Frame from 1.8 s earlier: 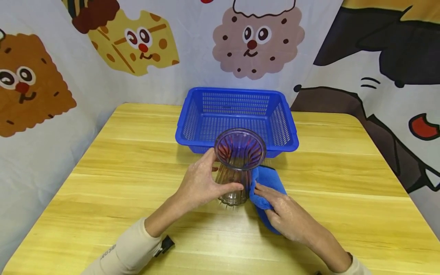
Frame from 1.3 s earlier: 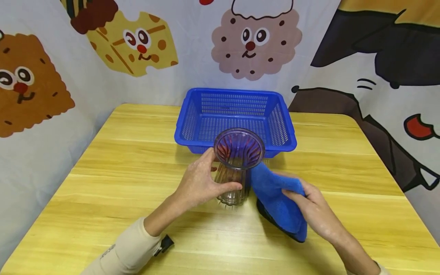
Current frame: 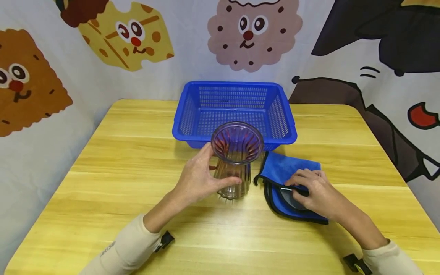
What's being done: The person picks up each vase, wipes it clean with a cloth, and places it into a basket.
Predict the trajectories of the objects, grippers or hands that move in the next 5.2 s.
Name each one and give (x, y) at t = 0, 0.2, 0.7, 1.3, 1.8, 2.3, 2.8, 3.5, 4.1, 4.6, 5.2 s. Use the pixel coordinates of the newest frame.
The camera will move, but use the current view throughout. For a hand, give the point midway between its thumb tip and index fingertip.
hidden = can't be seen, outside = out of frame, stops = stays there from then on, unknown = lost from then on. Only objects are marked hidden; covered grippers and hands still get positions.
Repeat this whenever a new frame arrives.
purple ribbed glass vase: (234, 163) (234, 163) (235, 163) (235, 162) (235, 163) (234, 164) (234, 163) (233, 164) (234, 164) (232, 164) (224, 160)
left hand: (235, 162) (235, 162) (235, 162) (235, 163) (235, 161) (236, 161) (234, 164) (238, 166) (239, 168) (237, 168) (226, 165)
right hand: (290, 190) (296, 189) (313, 202) (292, 206) (292, 204) (292, 204) (304, 176) (288, 128) unknown

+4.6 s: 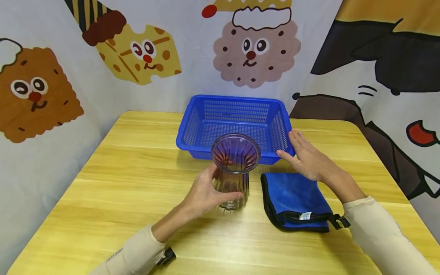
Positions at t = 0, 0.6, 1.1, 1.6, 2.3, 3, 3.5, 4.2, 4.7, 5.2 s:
purple ribbed glass vase: (234, 173) (227, 168) (222, 155) (220, 139) (222, 129) (224, 122) (230, 124) (236, 130) (235, 136) (236, 137)
left hand: (239, 177) (229, 174) (223, 161) (217, 147) (218, 135) (230, 123) (237, 123) (241, 132) (240, 137) (240, 138)

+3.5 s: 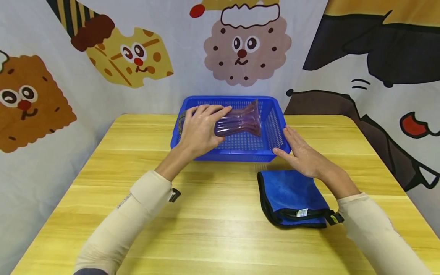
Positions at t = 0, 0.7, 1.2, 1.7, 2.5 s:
purple ribbed glass vase: (223, 124) (230, 130) (229, 136) stops
left hand: (229, 123) (235, 131) stops

